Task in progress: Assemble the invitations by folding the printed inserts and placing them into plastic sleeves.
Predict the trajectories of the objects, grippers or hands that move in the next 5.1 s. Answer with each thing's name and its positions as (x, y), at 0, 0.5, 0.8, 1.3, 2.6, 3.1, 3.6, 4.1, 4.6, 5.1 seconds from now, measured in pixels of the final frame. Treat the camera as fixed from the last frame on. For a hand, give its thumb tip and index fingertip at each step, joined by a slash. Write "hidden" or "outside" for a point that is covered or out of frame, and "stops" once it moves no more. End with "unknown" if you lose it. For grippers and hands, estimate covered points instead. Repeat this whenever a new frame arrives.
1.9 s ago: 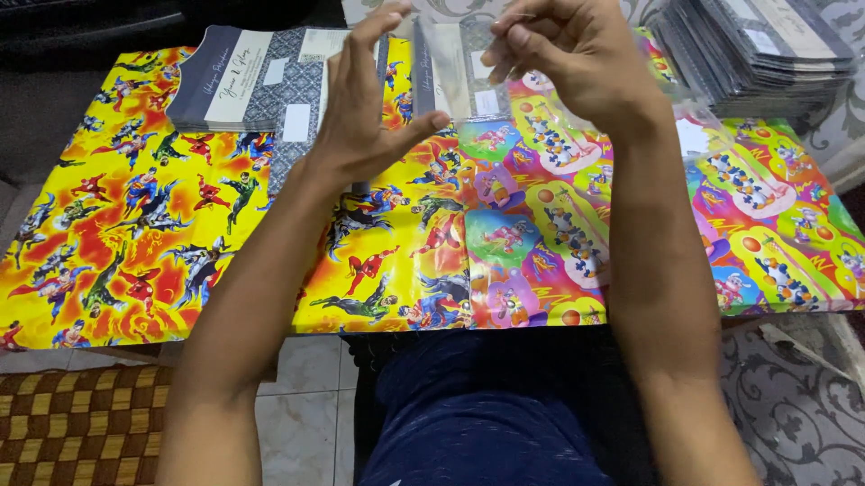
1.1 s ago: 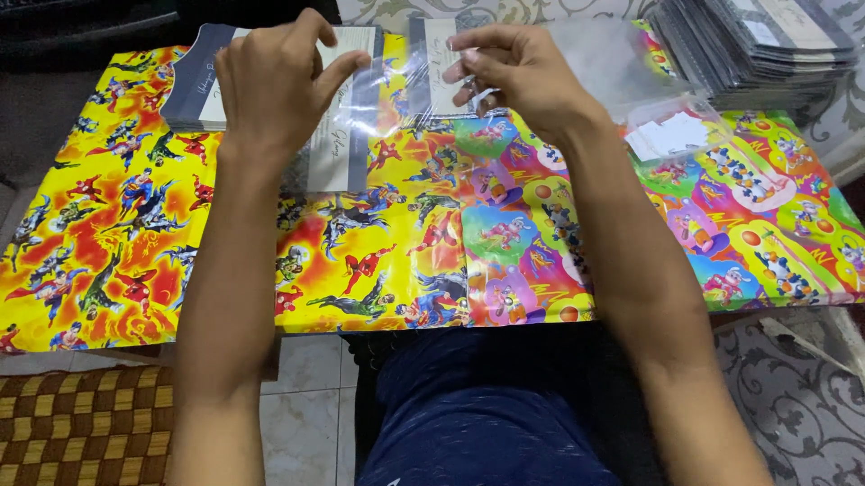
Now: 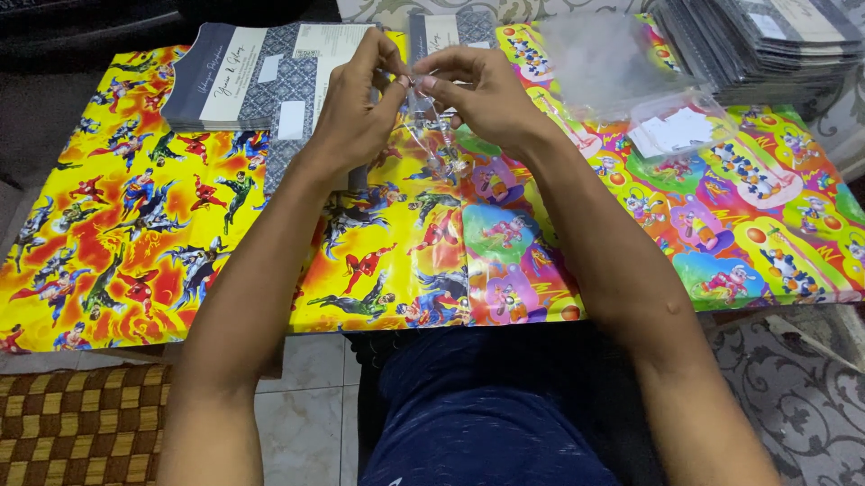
clear plastic sleeve: (406, 132) (408, 133) (408, 132) (328, 98) (330, 120) (335, 119) (327, 122) (327, 127) (331, 130) (336, 133)
folded navy and cream invitation: (319, 124) (319, 124) (319, 124) (319, 124) (476, 36) (476, 23) (453, 70) (458, 78) (460, 84) (463, 91)
left hand: (407, 75)/(398, 71) (407, 79)/(399, 78) (395, 78)/(417, 82) (312, 41)/(335, 44) (345, 68)/(353, 51) (347, 62)/(357, 52) (352, 67)/(357, 62) (363, 73)/(361, 47) (369, 80)/(369, 50) (378, 82)/(380, 53)
right hand: (421, 81)/(414, 75) (428, 73)/(414, 72) (432, 74)/(421, 61) (380, 142)/(350, 138) (540, 5)/outside outside/(573, 9) (514, 15)/outside (517, 18)/(529, 23) (517, 24)/(526, 24) (512, 31)/(517, 11)

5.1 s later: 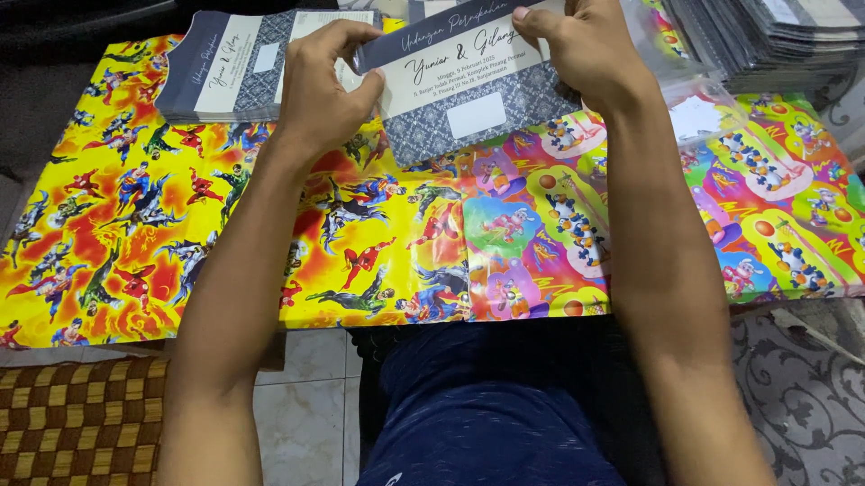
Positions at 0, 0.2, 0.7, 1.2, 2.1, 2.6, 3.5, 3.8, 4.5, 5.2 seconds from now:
clear plastic sleeve: (335, 121) (335, 122) (341, 109) (344, 105) (353, 104) (361, 106) (384, 109) (380, 112) (369, 121) (367, 122)
folded navy and cream invitation: (466, 77) (467, 78) (469, 67) (476, 62) (446, 69) (412, 85) (384, 106) (379, 110) (368, 121) (367, 122)
left hand: (379, 68)/(380, 37) (394, 70)/(388, 29) (440, 146)/outside (426, 147)/(388, 9) (430, 148)/(398, 15) (436, 153)/(407, 22) (450, 163)/(426, 37) (452, 167)/(432, 39) (463, 171)/(437, 41) (465, 179)/(430, 38)
right hand: (517, 14)/outside (516, 15)/outside (524, 11)/outside (535, 10)/outside (518, 3)/outside (476, 21)/(478, 7) (461, 47)/(470, 30) (456, 53)/(467, 43) (447, 66)/(448, 55) (445, 81)/(443, 77)

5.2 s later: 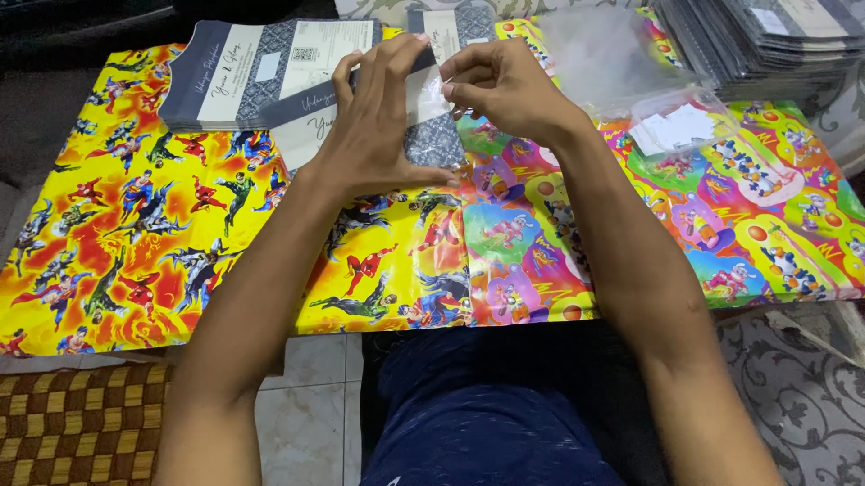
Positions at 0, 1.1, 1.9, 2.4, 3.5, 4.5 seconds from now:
small white paper slip: hidden hidden hidden (649, 133) (490, 83) (454, 136)
left hand: (463, 185)/(428, 48) (414, 100)/(399, 81) (410, 98)/(408, 90) (412, 98)/(405, 95) (411, 97)/(410, 93) (413, 90)/(409, 88)
right hand: (442, 89)/(440, 85) (445, 88)/(442, 82) (612, 58)/(626, 58) (643, 136)/(683, 140) (502, 92)/(496, 67) (460, 112)/(466, 101)

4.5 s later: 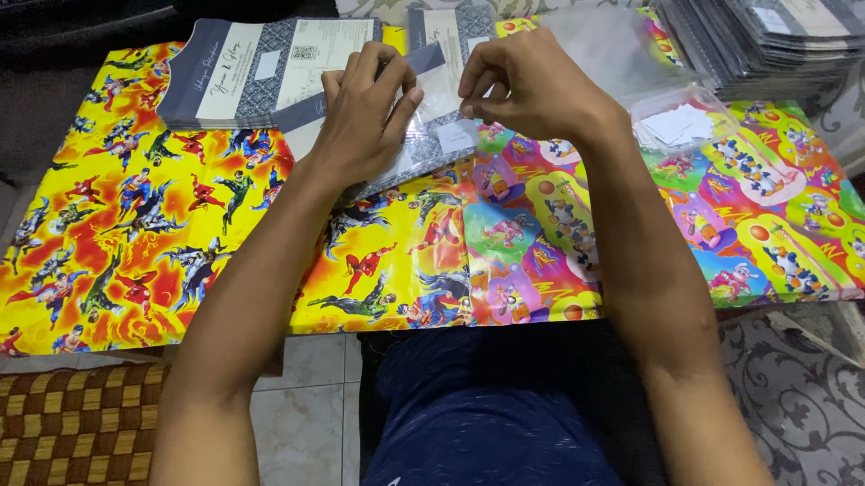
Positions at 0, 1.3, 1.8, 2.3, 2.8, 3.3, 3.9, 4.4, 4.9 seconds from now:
clear plastic sleeve: (372, 124) (392, 124) (421, 148) (473, 186) (463, 197) stops
folded navy and cream invitation: (372, 124) (392, 124) (421, 150) (472, 189) (463, 199) stops
small white paper slip: (456, 136) (452, 119) (478, 122) (505, 137) (487, 152) stops
left hand: (415, 90)/(411, 88) (405, 70)/(400, 69) (412, 53)/(364, 48) (426, 108)/(419, 86) (412, 120)/(417, 115) (411, 127)/(408, 123) (409, 134)/(411, 118) (406, 135)/(412, 129) (403, 136)/(406, 122)
right hand: (462, 112)/(468, 101) (465, 94)/(472, 54) (495, 55)/(493, 28) (484, 70)/(473, 52) (489, 120)/(478, 96) (486, 131)/(485, 118) (495, 121)/(486, 126) (497, 116)/(481, 130) (495, 127)/(482, 124)

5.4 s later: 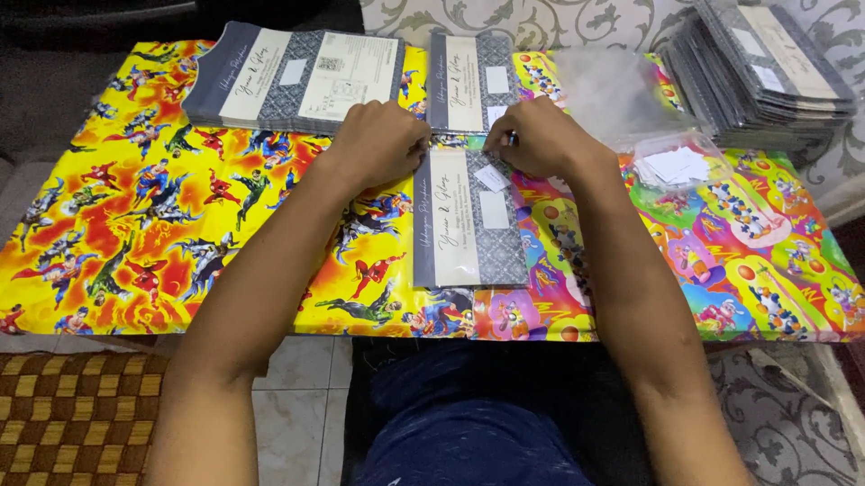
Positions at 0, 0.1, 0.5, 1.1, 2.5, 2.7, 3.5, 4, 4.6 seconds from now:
left hand: (413, 154)/(418, 144) (414, 153)/(417, 142) (412, 156)/(416, 147) (413, 157)/(419, 154) (405, 179)/(419, 165) (407, 182)/(419, 167) (407, 173)/(422, 166) (402, 172)/(419, 164) (412, 173)/(421, 164)
right hand: (502, 151)/(488, 148) (501, 151)/(489, 149) (500, 150)/(486, 150) (502, 156)/(491, 156) (517, 165)/(494, 159) (516, 166)/(493, 159) (527, 179)/(506, 169) (519, 156)/(506, 149) (436, 145)/(435, 144)

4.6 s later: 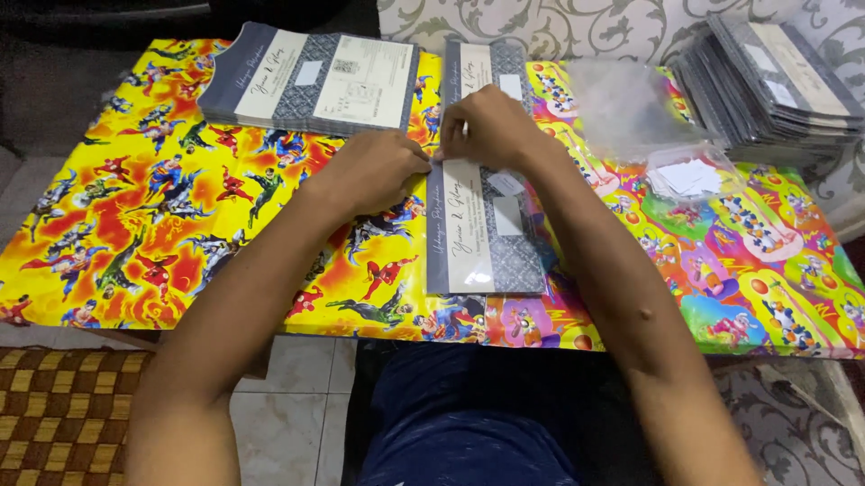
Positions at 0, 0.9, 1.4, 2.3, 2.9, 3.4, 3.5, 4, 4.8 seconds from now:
right hand: (447, 151)/(446, 150) (447, 153)/(448, 147) (448, 154)/(449, 148) (492, 165)/(505, 153) (524, 164)/(531, 155) (477, 138)/(494, 132) (457, 145)/(475, 137) (446, 152)/(464, 145) (508, 167)/(536, 150)

